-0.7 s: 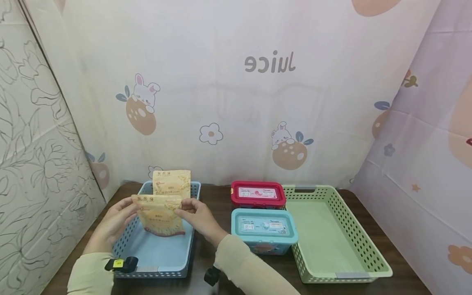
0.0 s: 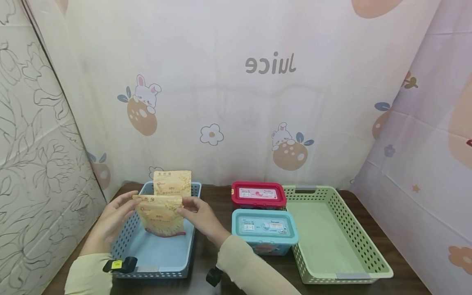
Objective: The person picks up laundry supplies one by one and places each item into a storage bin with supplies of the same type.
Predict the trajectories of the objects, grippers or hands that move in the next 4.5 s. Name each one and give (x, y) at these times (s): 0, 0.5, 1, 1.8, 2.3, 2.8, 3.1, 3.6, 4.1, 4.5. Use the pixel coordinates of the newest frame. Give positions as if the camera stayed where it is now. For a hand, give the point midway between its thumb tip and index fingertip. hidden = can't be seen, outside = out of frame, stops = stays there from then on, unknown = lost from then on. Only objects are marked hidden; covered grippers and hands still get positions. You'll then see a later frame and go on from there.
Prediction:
left hand: (144, 196) (141, 188) (141, 183) (157, 188) (182, 196) (210, 208) (225, 211) (240, 213) (245, 215) (246, 216)
right hand: (185, 206) (187, 197) (188, 193) (200, 195) (216, 201) (234, 207) (239, 211) (254, 215) (263, 218) (273, 220)

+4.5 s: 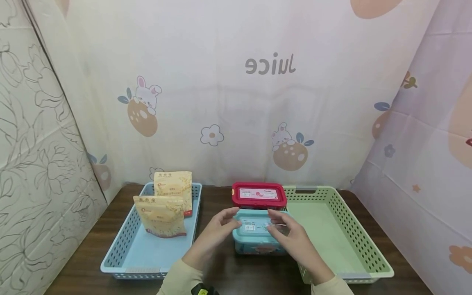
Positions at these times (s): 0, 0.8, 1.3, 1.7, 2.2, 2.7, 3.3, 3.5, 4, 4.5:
light blue laundry pod box: (265, 230) (265, 230) (265, 231) (265, 231) (265, 231) (264, 231) (259, 233) (256, 233) (251, 233) (247, 233)
left hand: (247, 217) (244, 218) (244, 220) (244, 222) (244, 223) (243, 224) (238, 224) (236, 225) (230, 226) (226, 226)
right hand: (274, 220) (296, 219) (300, 222) (300, 223) (300, 224) (299, 224) (295, 224) (292, 225) (286, 225) (281, 225)

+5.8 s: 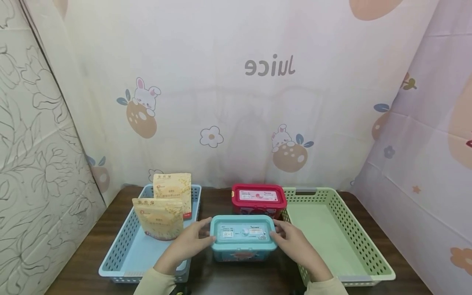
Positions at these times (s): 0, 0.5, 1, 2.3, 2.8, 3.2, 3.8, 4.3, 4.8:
light blue laundry pod box: (243, 237) (243, 237) (243, 236) (243, 233) (244, 227) (247, 221) (252, 218) (259, 216) (274, 214)
left hand: (221, 230) (221, 232) (221, 231) (219, 225) (219, 217) (219, 211) (222, 208) (229, 208) (246, 206)
right hand: (278, 228) (278, 230) (277, 230) (280, 226) (284, 220) (289, 216) (294, 211) (300, 210) (315, 209)

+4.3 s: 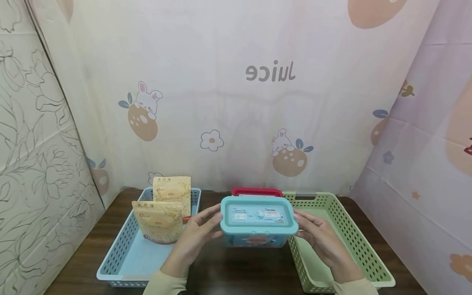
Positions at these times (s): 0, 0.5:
light blue laundry pod box: (259, 220) (274, 218)
left hand: (229, 211) (246, 210)
right hand: (300, 214) (315, 213)

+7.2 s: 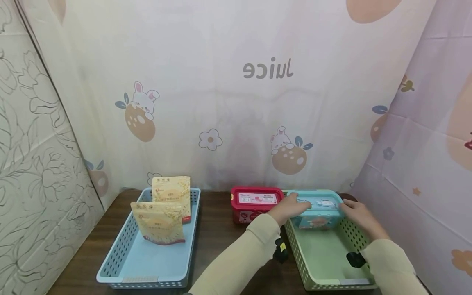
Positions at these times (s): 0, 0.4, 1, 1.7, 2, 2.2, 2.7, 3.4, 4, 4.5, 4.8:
left hand: (314, 201) (315, 198) (307, 195) (277, 187) (263, 186) (257, 186) (250, 184) (244, 190) (242, 192) (241, 195) (240, 197)
right hand: (351, 201) (350, 196) (346, 194) (314, 190) (302, 188) (297, 188) (289, 190) (287, 192) (286, 196) stops

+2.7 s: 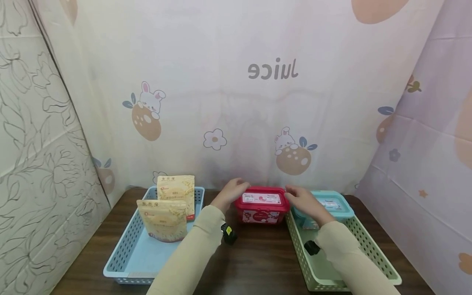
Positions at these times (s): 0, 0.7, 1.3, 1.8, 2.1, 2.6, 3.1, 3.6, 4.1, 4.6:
red laundry pod box: (263, 204) (262, 204) (262, 205) (261, 205) (259, 207) (257, 210) (255, 216) (253, 223) (251, 232) (250, 239)
left hand: (253, 183) (248, 190) (245, 191) (245, 195) (243, 197) (242, 203) (238, 210) (234, 217) (232, 226) (230, 233)
right hand: (293, 191) (291, 192) (290, 197) (290, 200) (288, 200) (287, 202) (285, 208) (284, 215) (283, 224) (283, 232)

